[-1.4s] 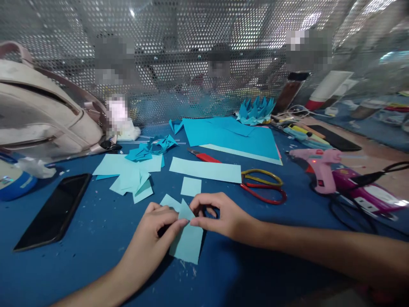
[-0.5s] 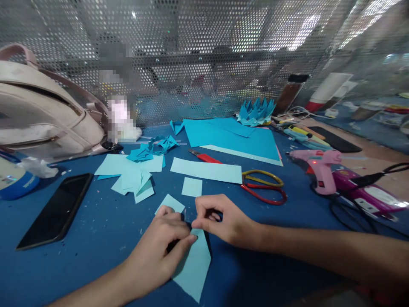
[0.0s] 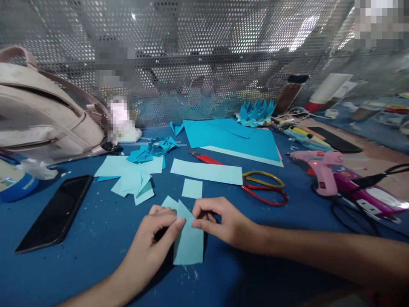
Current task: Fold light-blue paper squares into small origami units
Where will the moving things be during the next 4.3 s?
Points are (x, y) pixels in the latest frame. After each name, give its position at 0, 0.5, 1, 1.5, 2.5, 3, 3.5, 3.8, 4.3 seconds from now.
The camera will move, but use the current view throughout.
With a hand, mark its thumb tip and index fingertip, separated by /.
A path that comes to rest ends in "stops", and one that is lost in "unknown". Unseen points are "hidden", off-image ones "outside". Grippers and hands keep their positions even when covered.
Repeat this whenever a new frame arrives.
creased light-blue paper piece: (189, 237) (199, 239) (196, 242) (197, 244) (196, 237) (194, 238) (195, 239) (195, 240) (199, 247)
left hand: (183, 217)/(164, 238) (185, 225)/(189, 224) (182, 224)/(184, 231) (176, 224)/(186, 232) unknown
right hand: (187, 228)/(200, 226) (193, 220)/(199, 226) (198, 221)/(197, 223) (199, 224)/(202, 225) (201, 219)/(197, 221) (198, 243)/(183, 224) (201, 227)/(195, 223) (207, 230)/(204, 223) (203, 238)/(202, 225)

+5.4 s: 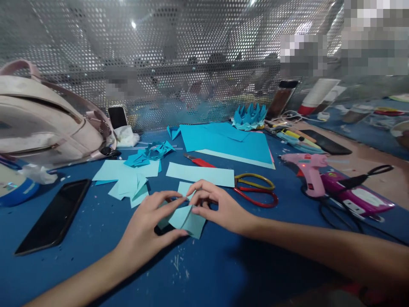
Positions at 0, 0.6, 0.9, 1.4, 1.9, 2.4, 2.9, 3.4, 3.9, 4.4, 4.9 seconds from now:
creased light-blue paper piece: (188, 219) (180, 231) (182, 229) (188, 221) (187, 221) (191, 226) (190, 223) (187, 216) (186, 215) (186, 208) (186, 212)
left hand: (185, 226)/(189, 198) (173, 200)/(175, 219) (174, 207)/(178, 197) (190, 224)/(196, 220) (184, 220)/(189, 222) (186, 223)/(187, 230) (182, 214)/(185, 220) (183, 218)/(187, 220) (184, 217)/(184, 229) (177, 212)/(178, 224) (182, 218)/(181, 230)
right hand: (191, 211)/(188, 196) (188, 227)/(182, 205) (188, 227)/(183, 205) (190, 222)/(188, 204) (189, 217)/(190, 214) (188, 218)/(191, 219) (190, 206)/(194, 213) (191, 213)/(192, 217) (188, 215)/(192, 220) (193, 202)/(197, 207) (192, 212)/(195, 217)

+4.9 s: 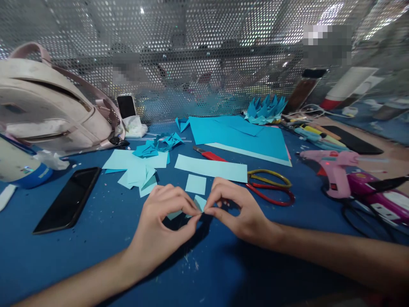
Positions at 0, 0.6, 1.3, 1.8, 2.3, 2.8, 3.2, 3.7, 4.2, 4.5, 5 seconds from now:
creased light-blue paper piece: (200, 206) (200, 205) (200, 200) (200, 202) (197, 198) (201, 204) (200, 222) (202, 229) stops
left hand: (195, 212)/(195, 224) (200, 218)/(199, 200) (189, 205)/(190, 217) (191, 203)/(186, 216) (189, 204)/(190, 218) (186, 194)/(186, 185) (205, 213)/(200, 198) (200, 212)/(199, 214) stops
right hand: (205, 206)/(209, 212) (208, 199)/(212, 204) (211, 188)/(215, 193) (208, 196)/(206, 195) (203, 197)/(208, 192) (205, 190)/(203, 195) (201, 211)/(202, 203) (201, 211)/(203, 216) (202, 215)/(204, 218) stops

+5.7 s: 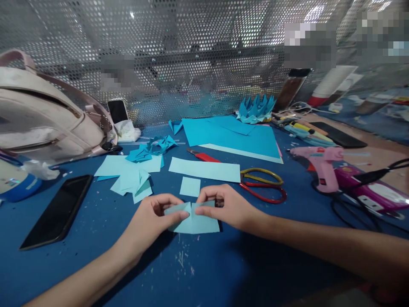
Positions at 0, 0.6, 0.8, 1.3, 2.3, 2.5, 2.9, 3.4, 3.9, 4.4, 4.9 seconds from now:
creased light-blue paper piece: (192, 218) (188, 203) (188, 202) (199, 223) (194, 227) (196, 228) (196, 229) (196, 231) (197, 233) (196, 228) (196, 230)
left hand: (190, 211)/(184, 214) (187, 206)/(184, 206) (183, 202)/(179, 206) (195, 220)/(185, 180) (191, 211)/(191, 212) (192, 213)/(192, 216) (192, 215)/(192, 218) (193, 216)/(192, 219) (194, 216)/(194, 222) (191, 215)/(192, 217) (189, 214)/(190, 220)
right hand: (191, 215)/(200, 212) (191, 208)/(201, 201) (192, 212)/(200, 201) (193, 212)/(198, 212) (193, 216)/(194, 217) (193, 217)/(195, 219) (193, 218)/(195, 220) (194, 220)/(196, 222) stops

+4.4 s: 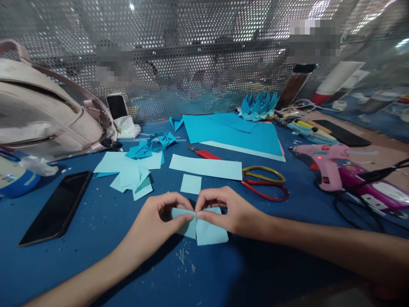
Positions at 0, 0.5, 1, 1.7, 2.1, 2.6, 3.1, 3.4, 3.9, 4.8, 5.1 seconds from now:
creased light-blue paper piece: (197, 226) (197, 228) (195, 224) (196, 220) (195, 218) (196, 217) (197, 215) (196, 217) (191, 204) (127, 171) (130, 175)
left hand: (192, 213)/(193, 215) (191, 212)/(192, 218) (192, 211)/(187, 217) (194, 214)/(188, 214) (192, 212)/(188, 214) (195, 214)/(190, 213) (196, 216)/(190, 214) (195, 217)/(190, 218) (189, 195)/(195, 197) (129, 164)/(123, 172) (147, 176)/(148, 172)
right hand: (196, 214)/(198, 218) (196, 216)/(200, 219) (192, 216)/(198, 215) (194, 208)/(197, 210) (193, 216)/(199, 213) (193, 215)/(200, 212) (193, 212)/(199, 210) (193, 216)/(200, 213) (200, 193)/(191, 195) (205, 180)/(198, 176) (202, 185)/(192, 177)

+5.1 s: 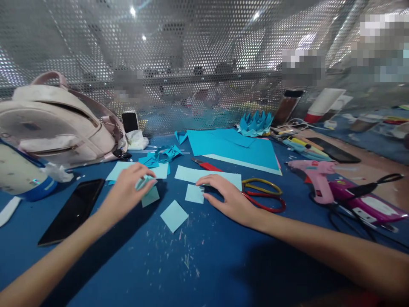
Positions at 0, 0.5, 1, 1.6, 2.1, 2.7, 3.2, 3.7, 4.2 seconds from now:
light-blue paper square: (174, 216) (177, 249) (152, 198) (140, 196) (140, 196) hidden hidden hidden hidden
small light-blue paper square: (194, 194) (194, 194) (195, 193) (198, 197) (142, 180) hidden hidden hidden hidden
long light-blue paper strip: (207, 176) (207, 176) (207, 176) (207, 176) (207, 176) (201, 197) (201, 202) (220, 234) (210, 236)
left hand: (158, 183)/(158, 181) (179, 236)/(177, 222) (154, 194)/(162, 186) (134, 169)/(139, 166) (135, 167)/(136, 163) (139, 172)/(139, 161) (175, 201)/(174, 198) (185, 218)/(187, 193) (172, 218)/(173, 220)
right hand: (206, 193)/(197, 186) (205, 196)/(196, 187) (198, 205)/(186, 185) (197, 199)/(185, 189) (155, 179)/(144, 174) (177, 174)/(183, 172) (232, 190)/(235, 189) (198, 215)/(198, 216) (188, 220)/(178, 222)

